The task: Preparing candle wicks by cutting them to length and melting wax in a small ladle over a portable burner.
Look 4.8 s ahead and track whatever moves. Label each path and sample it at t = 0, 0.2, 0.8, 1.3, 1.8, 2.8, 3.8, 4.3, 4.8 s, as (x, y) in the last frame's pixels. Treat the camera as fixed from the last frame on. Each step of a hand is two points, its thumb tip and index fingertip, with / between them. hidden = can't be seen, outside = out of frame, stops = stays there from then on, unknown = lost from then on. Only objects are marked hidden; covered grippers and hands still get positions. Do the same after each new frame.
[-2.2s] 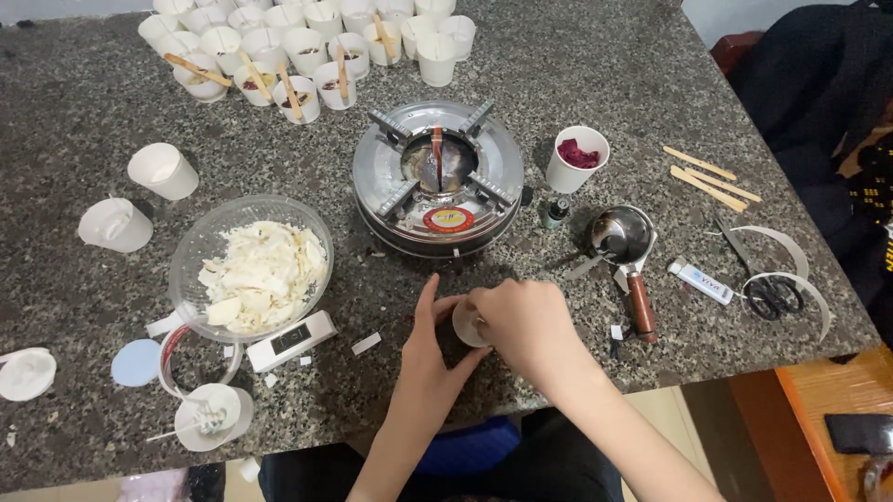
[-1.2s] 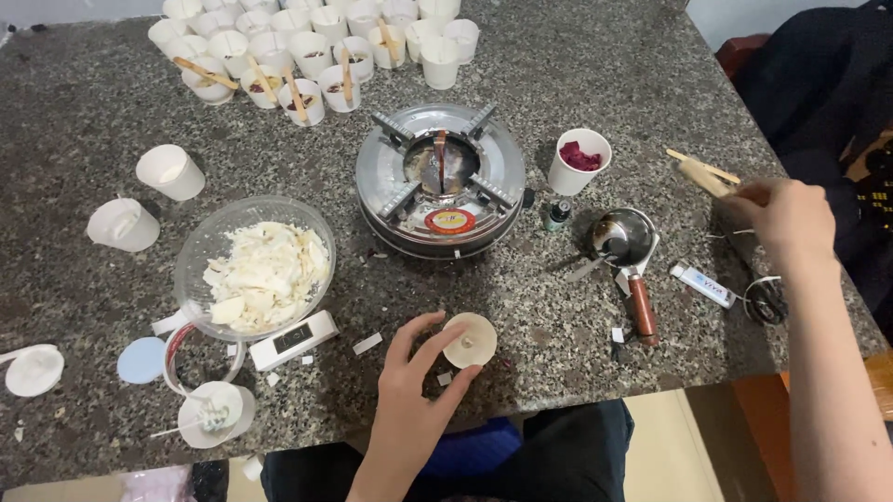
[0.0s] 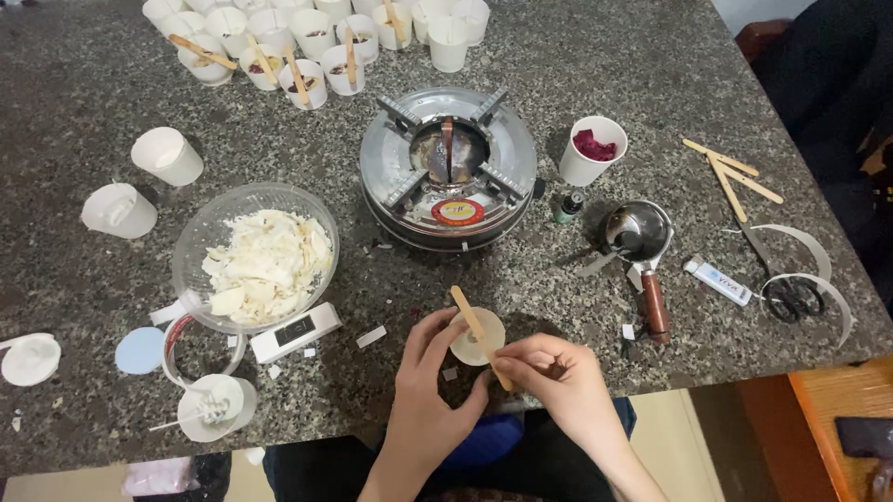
small steel ladle with wooden handle: (642, 250) (642, 250) (642, 250) (638, 249) (532, 178) (460, 166) stops
small metal spoon: (604, 258) (604, 258) (604, 258) (604, 258) (496, 206) (416, 181) (473, 168) (295, 292) (299, 293)
left hand: (486, 372)/(472, 323) (486, 369)/(471, 324) (462, 383)/(428, 323) (447, 383)/(422, 337) (428, 367)/(412, 338) (388, 392)/(383, 380) (270, 339)/(203, 294) (297, 332)/(236, 285) (294, 339)/(241, 303)
right hand: (498, 363)/(495, 362) (500, 364)/(495, 366) (490, 361)/(500, 373) (629, 306)/(658, 309) (555, 241)/(556, 247) (464, 219)/(508, 225) (478, 152)/(481, 141) (330, 294)/(313, 281) (343, 274)/(321, 278)

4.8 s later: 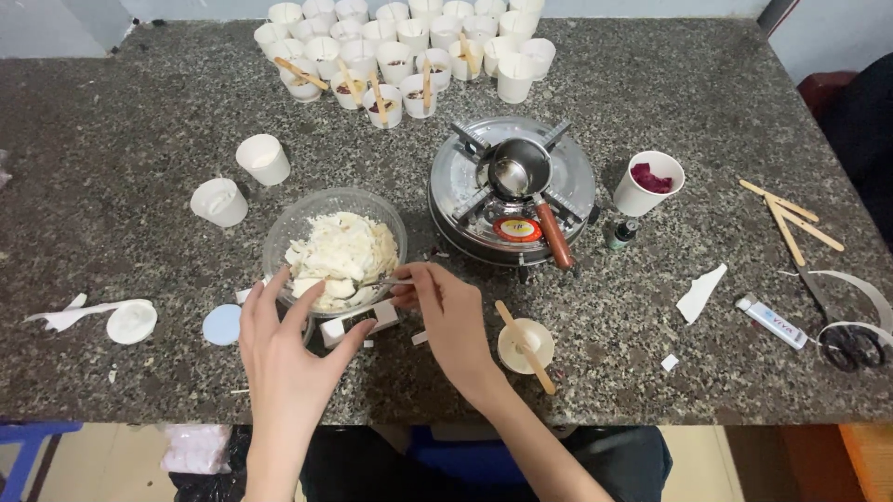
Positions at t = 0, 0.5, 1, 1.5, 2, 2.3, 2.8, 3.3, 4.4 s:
small steel ladle with wooden handle: (529, 188) (529, 188) (529, 188) (529, 188) (525, 184) (529, 181) (510, 164) (512, 165) (505, 153)
small metal spoon: (377, 284) (374, 277) (464, 205) (558, 171) (599, 172) (589, 173) (551, 149) (559, 152) (559, 154)
spoonful of white wax: (338, 287) (337, 282) (417, 204) (520, 176) (518, 179) (525, 168) (513, 158) (523, 143) (513, 152)
left hand: (366, 326)/(324, 289) (351, 328)/(305, 283) (345, 329)/(302, 300) (586, 268)/(528, 239) (567, 244)/(524, 225) (541, 236)/(517, 224) (481, 204)/(465, 218) (487, 215)/(466, 229) (487, 196)/(468, 203)
right hand: (416, 272)/(394, 275) (430, 264)/(403, 273) (533, 205)/(501, 202) (606, 166)/(579, 170) (670, 176)/(633, 175) (657, 174)/(622, 175) (592, 134)/(578, 133) (601, 150)/(582, 153) (564, 171)/(593, 133)

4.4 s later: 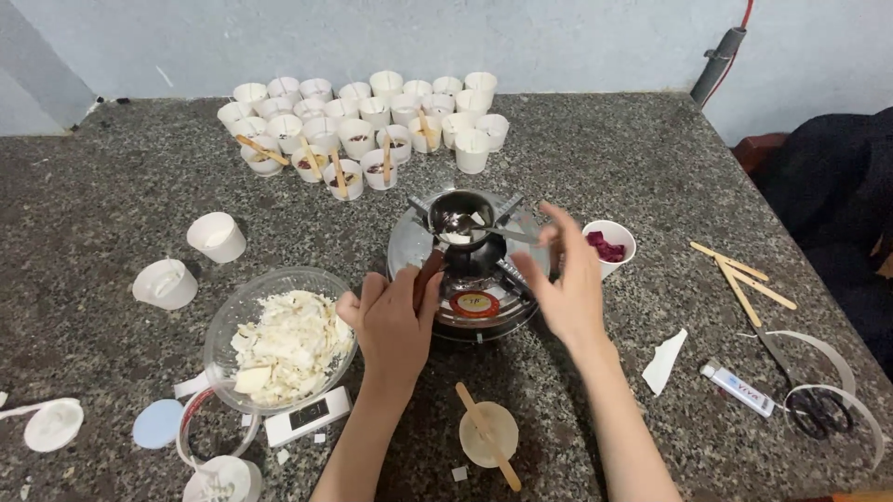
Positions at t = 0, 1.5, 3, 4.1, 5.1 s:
small metal spoon: (508, 233) (507, 244) (496, 209) (490, 231) (486, 229)
right hand: (512, 251)/(540, 212) (464, 360)/(493, 374) (513, 180)/(502, 197) (521, 211)/(505, 228) (504, 211)/(498, 223)

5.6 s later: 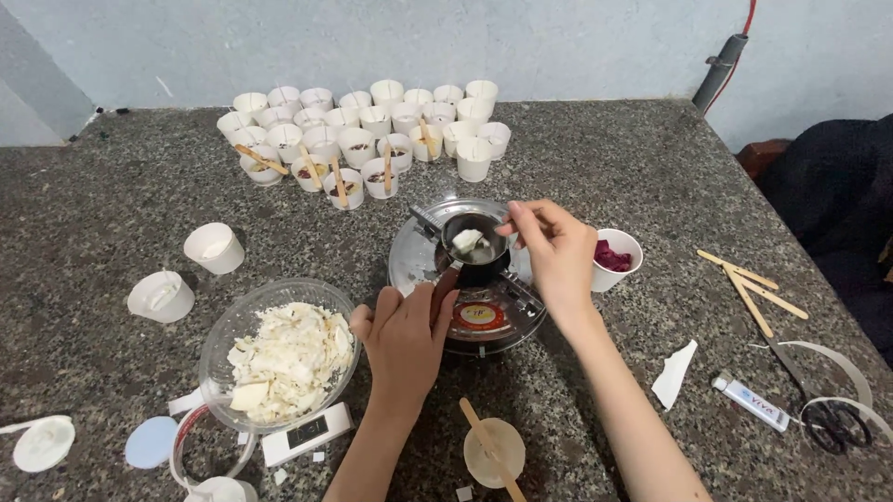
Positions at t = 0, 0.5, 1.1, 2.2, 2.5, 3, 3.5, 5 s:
right hand: (515, 205)/(505, 220) (516, 212)/(512, 230) (541, 197)/(530, 216) (505, 234)/(501, 253) (506, 231)/(503, 244) (528, 216)/(515, 240) (529, 209)/(515, 235) (512, 223)/(508, 243)

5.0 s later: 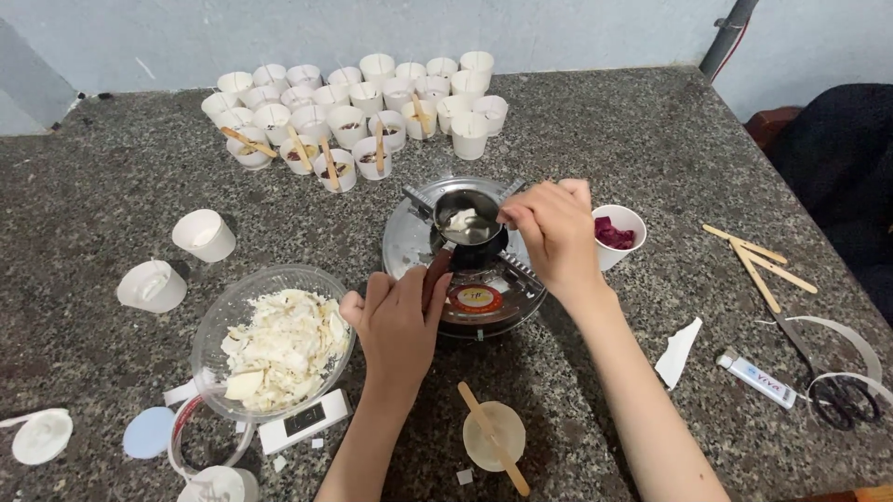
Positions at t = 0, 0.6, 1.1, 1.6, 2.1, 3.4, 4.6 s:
right hand: (506, 201)/(502, 222) (505, 205)/(499, 224) (501, 206)/(499, 224) (512, 201)/(509, 225) (510, 196)/(504, 220) (520, 189)/(508, 217) (536, 180)/(520, 207)

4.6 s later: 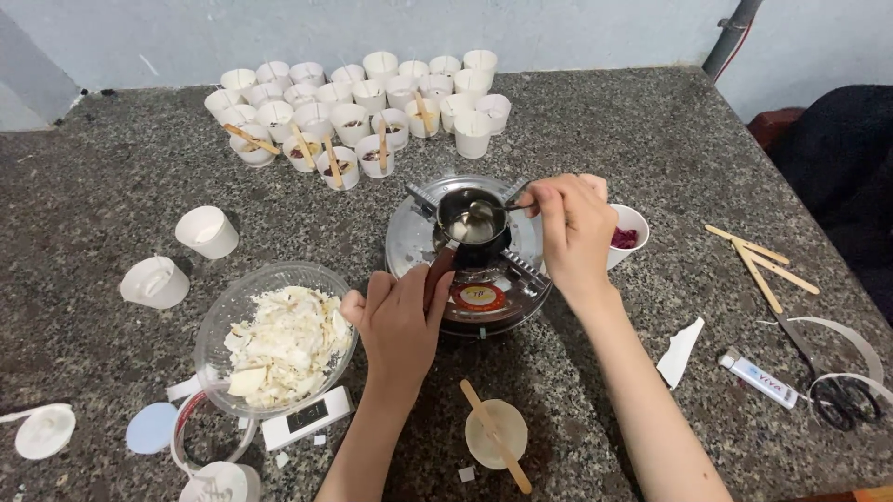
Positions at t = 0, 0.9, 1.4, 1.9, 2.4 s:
right hand: (541, 179)/(525, 205) (514, 193)/(504, 219) (517, 190)/(508, 216) stops

